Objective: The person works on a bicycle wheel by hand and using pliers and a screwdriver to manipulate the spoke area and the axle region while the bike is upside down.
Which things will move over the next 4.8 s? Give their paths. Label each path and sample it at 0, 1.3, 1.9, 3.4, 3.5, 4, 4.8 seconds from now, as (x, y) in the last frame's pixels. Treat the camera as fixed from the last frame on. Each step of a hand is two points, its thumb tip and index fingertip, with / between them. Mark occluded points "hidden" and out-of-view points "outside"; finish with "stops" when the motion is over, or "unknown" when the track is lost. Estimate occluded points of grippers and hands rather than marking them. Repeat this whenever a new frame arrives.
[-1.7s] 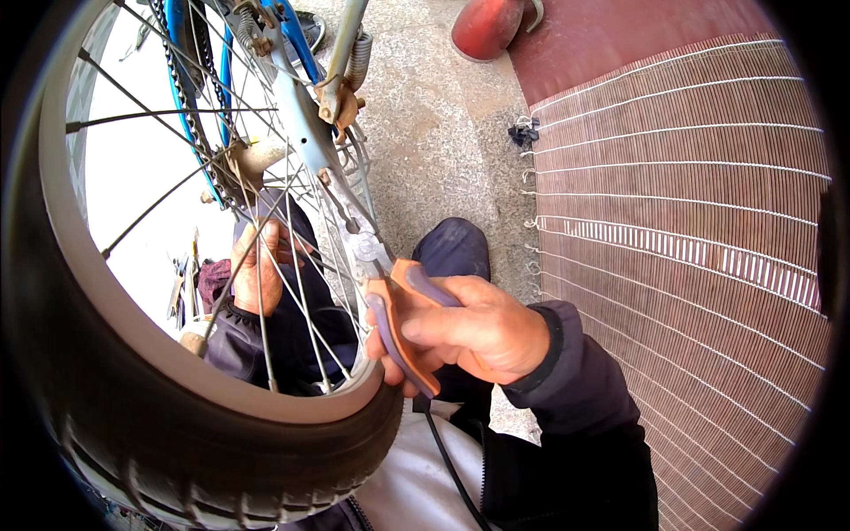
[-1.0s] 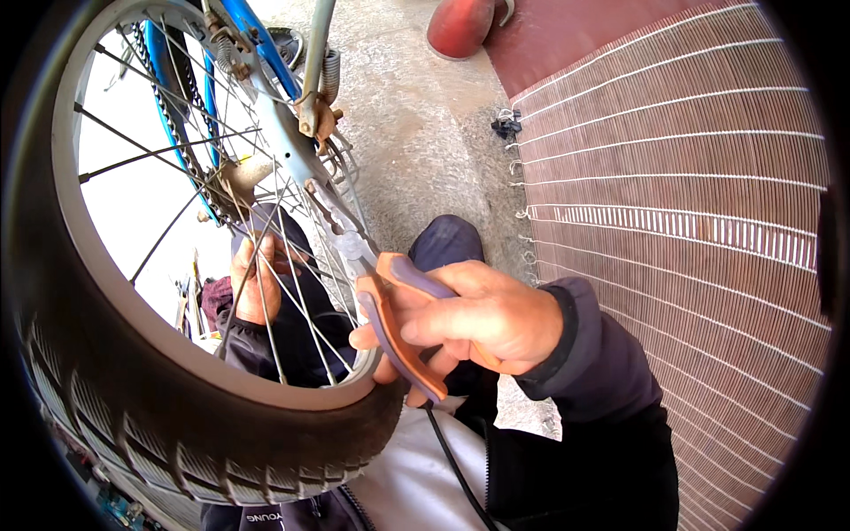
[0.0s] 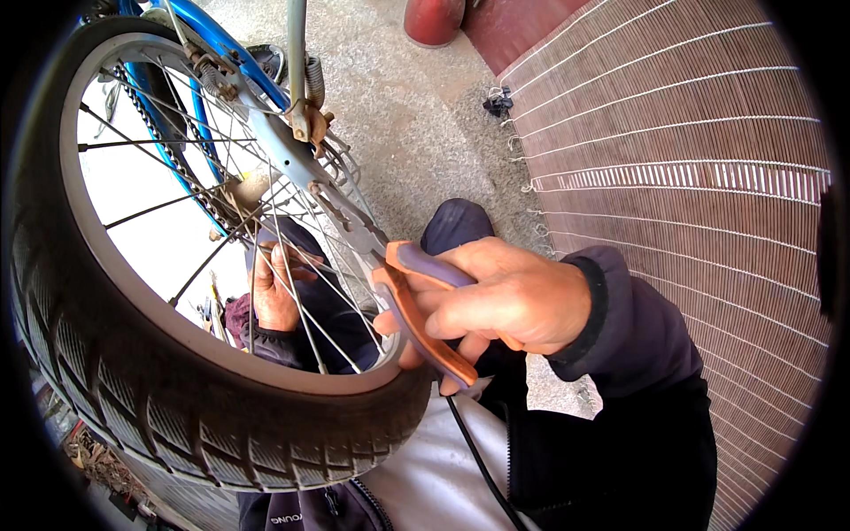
pliers with orange and purple handles: (388, 263) (385, 263) (381, 260) (382, 261) (390, 248) (360, 213) (373, 207)
left hand: (277, 247)/(289, 248) (276, 247)/(289, 250) (278, 246)/(290, 251) (272, 243)/(285, 252) (271, 243)/(285, 252) (270, 254)/(282, 258) (276, 256)/(293, 266)
right hand: (426, 325)/(384, 296) (450, 330)/(393, 305) (419, 299)/(390, 317) (418, 305)/(385, 310) (429, 288)/(385, 285) (401, 224)/(363, 228) (398, 227)/(386, 228)

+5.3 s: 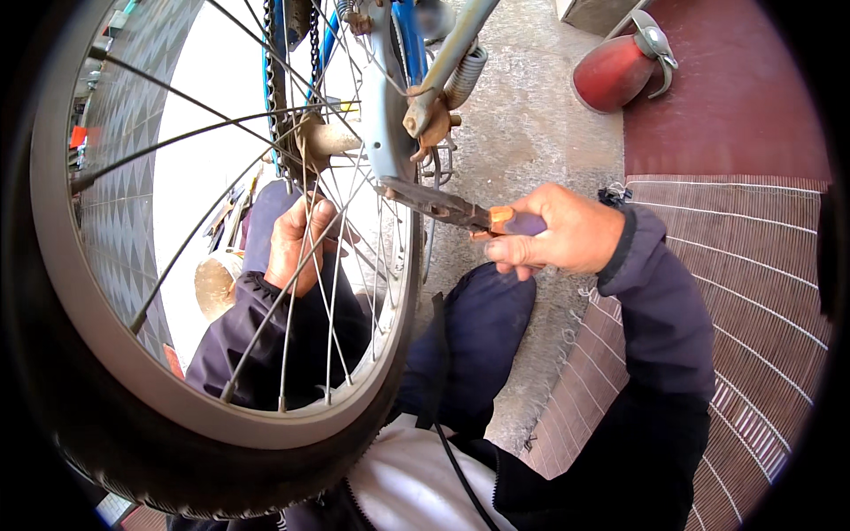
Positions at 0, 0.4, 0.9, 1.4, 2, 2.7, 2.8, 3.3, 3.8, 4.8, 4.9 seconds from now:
pliers with orange and purple handles: (478, 218) (472, 222) (459, 225) (459, 225) (435, 233) (472, 237) (467, 244) (441, 241) (437, 231) stops
right hand: (486, 252)/(494, 255) (478, 253)/(475, 254) (462, 260)/(453, 251) (464, 264)/(451, 254) (439, 275)/(418, 261) (482, 273)/(469, 265) (473, 282)/(455, 270) (440, 283)/(426, 256) (437, 273)/(424, 251) (442, 274)/(430, 267) (440, 274)/(434, 270)

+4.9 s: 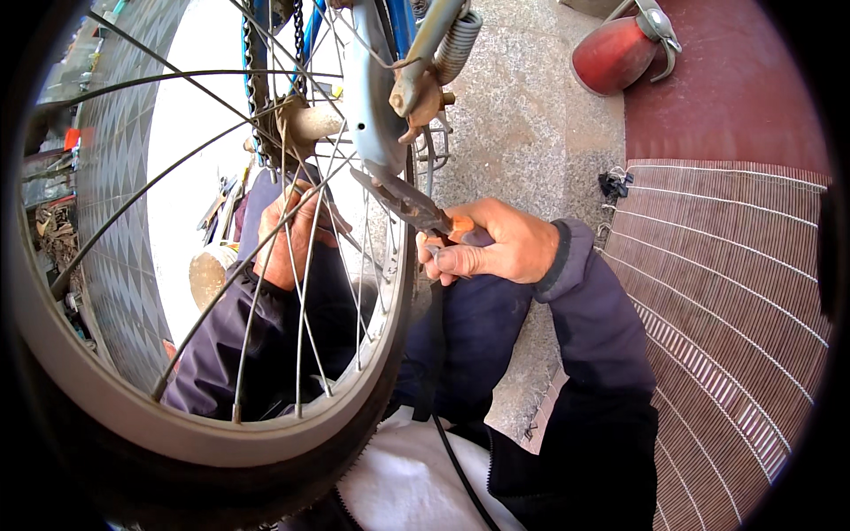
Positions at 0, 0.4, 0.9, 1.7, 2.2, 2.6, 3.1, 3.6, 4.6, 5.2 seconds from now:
pliers with orange and purple handles: (433, 219) (450, 216) (469, 193) (470, 188) hidden hidden hidden hidden hidden hidden
left hand: (314, 189)/(327, 199) (314, 186)/(326, 200) (317, 185)/(326, 200) (321, 181)/(331, 197) (345, 181)/(355, 196) (366, 174)/(370, 197) (380, 168)/(376, 184) (379, 169)/(378, 185) (361, 173)/(368, 190) (363, 174)/(368, 193)
right hand: (435, 264)/(429, 259) (448, 257)/(454, 264) (485, 252)/(502, 232) (468, 193)/(473, 194) (449, 170)/(402, 200) (500, 145)/(455, 161) (499, 129)/(488, 150) (470, 140)/(495, 149) (455, 148)/(426, 168) (452, 147)/(443, 166)

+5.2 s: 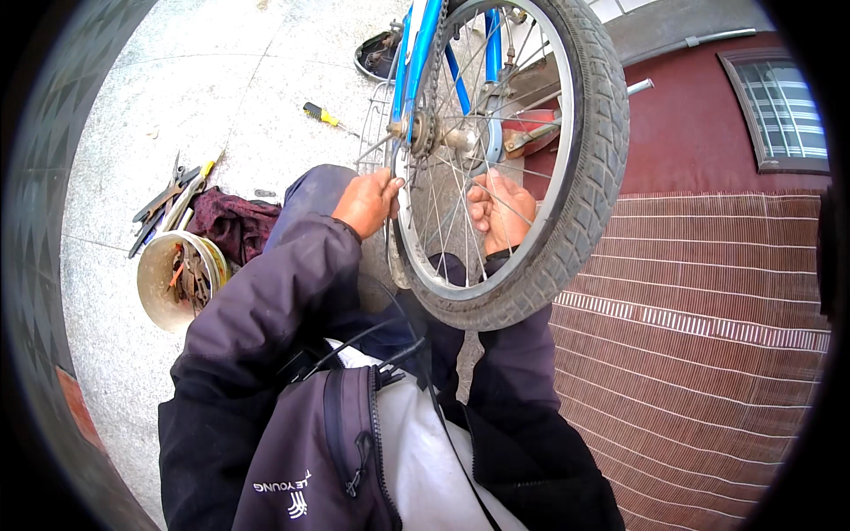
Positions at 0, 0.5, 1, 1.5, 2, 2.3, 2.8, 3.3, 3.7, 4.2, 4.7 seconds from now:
yellow and black screwdriver: (332, 121) (332, 121) (332, 121) (332, 121) (332, 121) (332, 121) (325, 133) (281, 132) (495, 167) (570, 363) (520, 318)
left hand: (399, 182)/(394, 197) (401, 182)/(396, 196) (398, 182)/(394, 195) (397, 182)/(391, 199) (396, 201)/(388, 211) (336, 165)/(334, 163) (308, 133)/(314, 127) (282, 150)/(285, 146) (462, 318)/(423, 208) (520, 389)/(543, 363) (325, 144)/(337, 108)
right hand: (495, 173)/(480, 182) (485, 175)/(482, 182) (487, 175)/(483, 182) (488, 177)/(483, 182) (486, 192)/(482, 197) (493, 205)/(492, 209) (497, 223)/(494, 228) (494, 227)/(491, 228) (581, 333)/(576, 312) (521, 392)/(554, 345) (489, 353)/(518, 333)

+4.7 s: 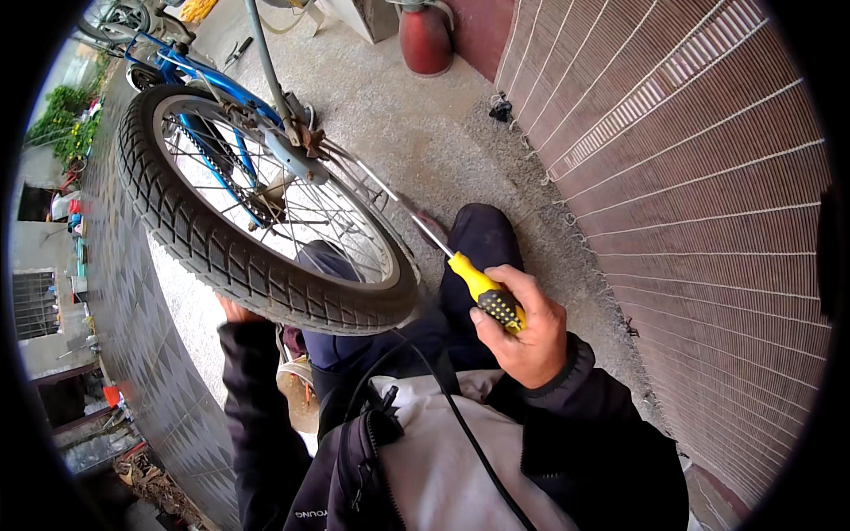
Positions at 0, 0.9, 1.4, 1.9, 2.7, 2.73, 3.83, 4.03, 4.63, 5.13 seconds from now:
yellow and black screwdriver: (458, 263) (421, 260) (415, 259) (412, 257) (422, 255) (426, 256) (467, 236) (465, 230) (451, 238) (463, 230)
left hand: (256, 270)/(241, 246) (240, 197)/(261, 197) (236, 199)/(260, 201) (239, 199)/(261, 201) (262, 189)/(280, 191) (261, 189)/(280, 190) (259, 182)/(279, 186) (264, 181)/(271, 184) (254, 186)/(272, 181) (253, 190)/(277, 180)
right hand: (480, 312)/(494, 268) (452, 307)/(458, 267) (447, 300)/(462, 265) (464, 289)/(466, 252) (467, 303)/(494, 255) (468, 297)/(495, 252) (505, 284)/(523, 258) (498, 286)/(527, 247) (487, 312)/(507, 275) (502, 296)/(517, 274)

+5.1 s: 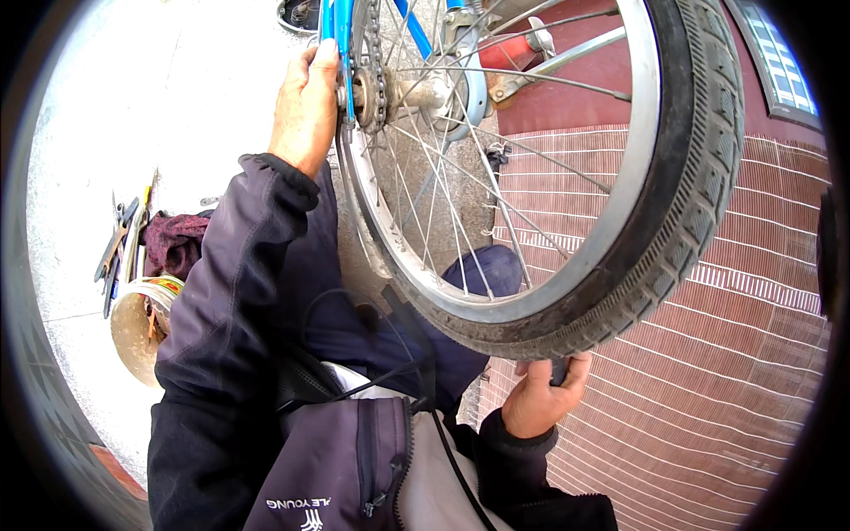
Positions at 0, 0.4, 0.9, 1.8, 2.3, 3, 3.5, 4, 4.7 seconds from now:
right hand: (547, 344)/(560, 332) (546, 341)/(549, 326) (530, 351)/(561, 332) (558, 334)/(562, 323) (539, 343)/(566, 327) (545, 347)/(561, 324) (540, 345)/(553, 329) (539, 346)/(561, 327) (528, 350)/(538, 326)

